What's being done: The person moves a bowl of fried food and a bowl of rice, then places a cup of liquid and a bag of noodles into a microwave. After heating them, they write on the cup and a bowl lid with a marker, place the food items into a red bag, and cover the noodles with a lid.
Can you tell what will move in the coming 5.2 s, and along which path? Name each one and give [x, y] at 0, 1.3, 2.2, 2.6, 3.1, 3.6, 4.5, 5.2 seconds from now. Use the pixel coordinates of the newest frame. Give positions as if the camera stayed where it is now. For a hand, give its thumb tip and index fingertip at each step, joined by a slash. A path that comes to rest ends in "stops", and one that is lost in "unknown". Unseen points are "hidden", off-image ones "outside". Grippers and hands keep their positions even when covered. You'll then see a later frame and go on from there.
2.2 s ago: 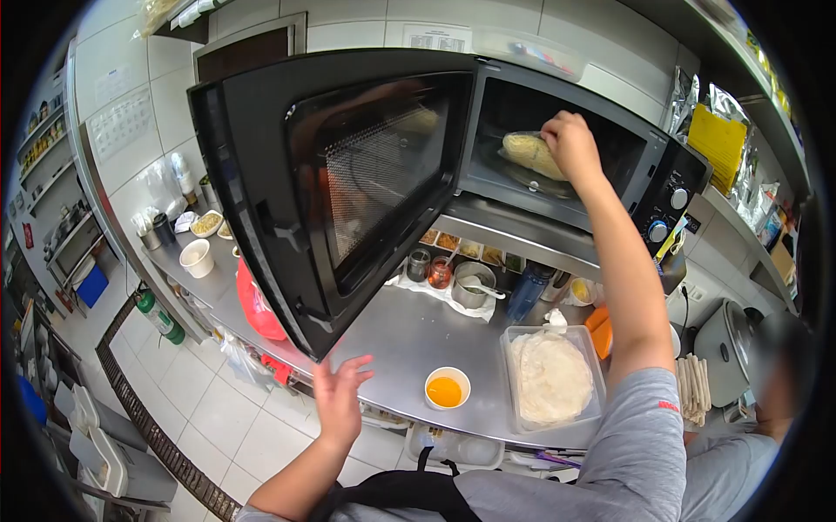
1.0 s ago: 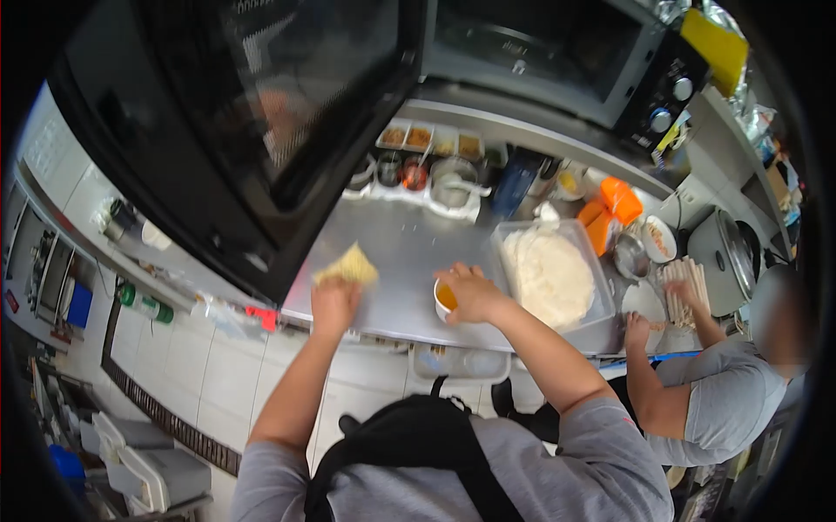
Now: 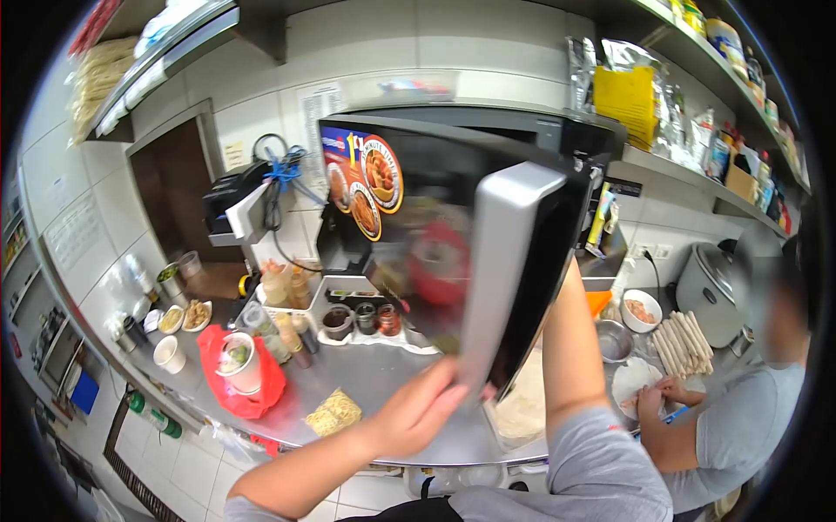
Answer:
black microwave door: [451, 241] [444, 193] [444, 193] [444, 193] [444, 193] hidden hidden hidden
clear bag of yellow noodles: [333, 414] [333, 414] [333, 414] [333, 414] [302, 429] [165, 507] hidden hidden
left hand: [457, 382]/[476, 373] [327, 463]/[311, 438] [315, 484]/[297, 462] [331, 450]/[327, 436] [275, 426]/[275, 423] [140, 496]/[141, 495] unknown
right hand: [513, 183]/[517, 166] [570, 190]/[599, 171] [564, 223]/[588, 213] [562, 219]/[585, 207] [570, 220]/[594, 206] [215, 356]/[232, 344] [82, 444]/[83, 447] [67, 417]/[68, 417]

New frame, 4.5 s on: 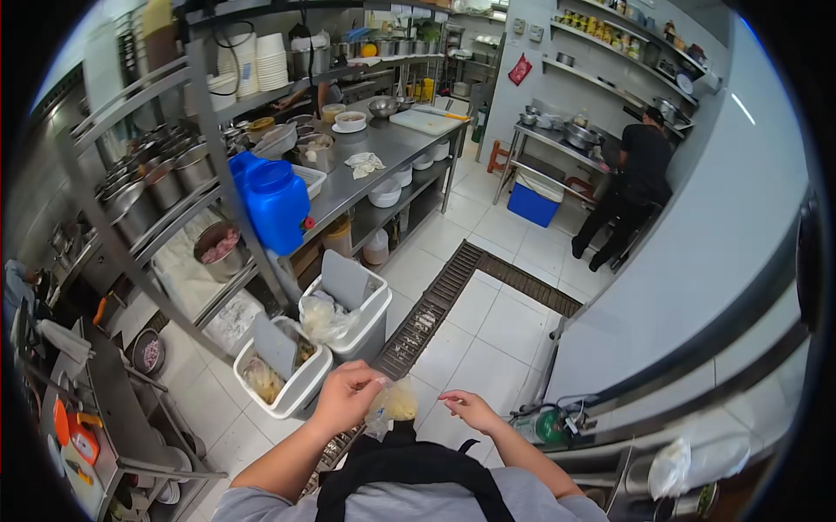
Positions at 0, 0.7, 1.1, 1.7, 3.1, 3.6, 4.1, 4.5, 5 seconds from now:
clear bag of yellow noodles: [397, 402] [423, 185] [381, 158] [347, 168] [408, 110] [424, 108] [427, 113] [446, 90] [433, 121]
left hand: [381, 376]/[386, 375] [416, 159]/[416, 162] [371, 136]/[372, 137] [333, 144]/[334, 145] [409, 96]/[410, 90] [422, 85]/[423, 83] [427, 91]/[425, 83] [378, 161]/[361, 157] [371, 147]/[363, 144]
right hand: [448, 401]/[442, 397] [499, 246]/[500, 247] [432, 109]/[429, 106] [350, 127]/[346, 128] [417, 92]/[417, 92] [432, 93]/[433, 94] [434, 90]/[434, 90] [452, 73]/[452, 72] [434, 103]/[432, 102]

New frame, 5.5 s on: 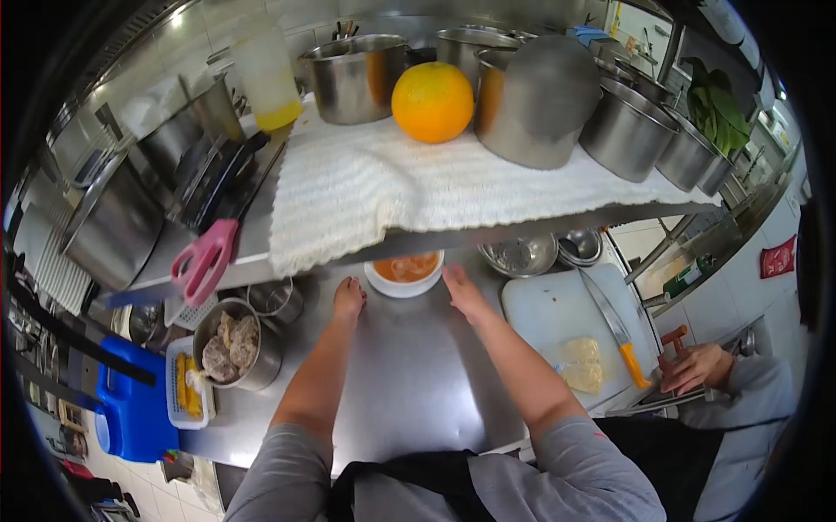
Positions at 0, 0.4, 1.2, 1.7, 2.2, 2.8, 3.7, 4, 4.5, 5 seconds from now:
white bowl of soup on a plate: [405, 268] [400, 280] [388, 310] [270, 479] outside hidden hidden hidden hidden hidden
left hand: [357, 274]/[358, 273] [365, 255]/[368, 256] [338, 315]/[342, 307] [227, 486]/[224, 469] unknown
right hand: [444, 268]/[451, 262] [431, 235]/[428, 241] [426, 270]/[415, 275] [267, 470]/[273, 458] outside unknown

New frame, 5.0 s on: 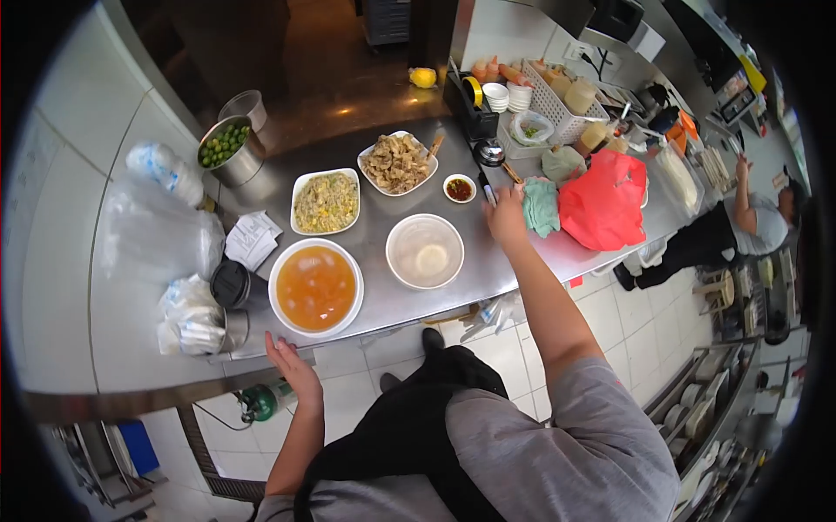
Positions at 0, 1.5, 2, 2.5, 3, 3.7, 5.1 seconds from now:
marker pen: [489, 192] [444, 226] [429, 224] [436, 218] [437, 221] [437, 224] [446, 219]
black marker cap: [482, 179] [376, 262] [383, 257] stops
left hand: [278, 343]/[268, 330] [389, 257]/[371, 259] stops
right hand: [484, 197]/[494, 194] [405, 229]/[404, 236] [387, 229]/[408, 241] [396, 225]/[415, 236] [399, 227]/[418, 237] [399, 232]/[418, 240] [409, 225]/[428, 234]

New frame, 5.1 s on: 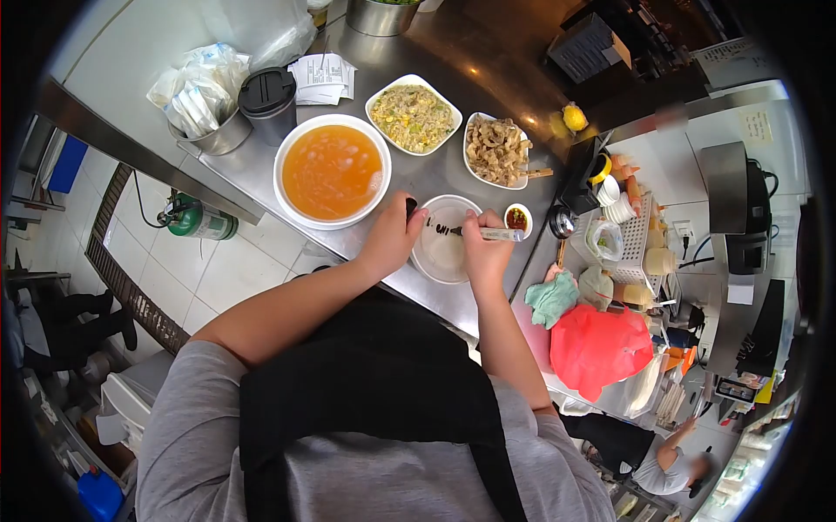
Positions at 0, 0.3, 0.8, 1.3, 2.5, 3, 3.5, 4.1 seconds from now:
black microwave door: hidden hidden hidden [743, 379] [743, 379] [743, 379] [743, 379] [739, 400]
marker pen: [490, 234] [492, 232] [551, 350] [566, 478] [639, 396] [651, 427] [650, 430] [660, 433]
black marker cap: [410, 206] [409, 207] [514, 325] hidden hidden hidden hidden hidden
left hand: [425, 210]/[412, 206] [426, 212]/[413, 206] [510, 332]/[519, 318] [556, 466]/[562, 459] [637, 400]/[635, 400] [649, 431]/[648, 429] [648, 434]/[646, 433] [656, 438]/[653, 438]
right hand: [468, 209]/[474, 233] [472, 211]/[476, 233] [548, 315]/[541, 335] [573, 484]/[583, 479] [728, 397]/[729, 400] [730, 397]/[730, 398] [730, 395]/[734, 398] [715, 415]/[716, 415]

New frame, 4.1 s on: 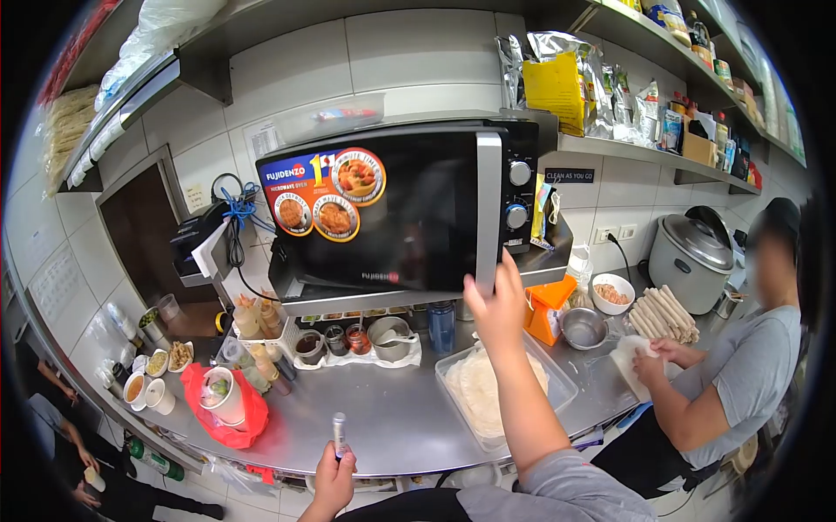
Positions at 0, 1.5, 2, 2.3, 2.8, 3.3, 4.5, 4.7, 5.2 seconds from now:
black microwave door: [383, 211] [397, 273] [395, 277] hidden hidden hidden hidden hidden hidden
paper cup of orange liquid: hidden [494, 423] [460, 443] [381, 442] [355, 435] stops
marker pen: [340, 438] [401, 347] [367, 365] [353, 373] outside [287, 505] [313, 434] stops
small clear plastic lid: hidden hidden hidden hidden [416, 488] [416, 488] [379, 521] [369, 521] outside
left hand: [351, 450]/[347, 453] [439, 357]/[419, 354] [477, 255]/[461, 251] [345, 393]/[336, 382] outside [284, 516]/[284, 511] outside outside outside
right hand: [470, 279]/[488, 272] [525, 436]/[516, 430] [487, 457]/[476, 452] [401, 454]/[397, 449] [402, 507]/[400, 501] [430, 483]/[435, 481] [373, 520]/[372, 520] outside outside

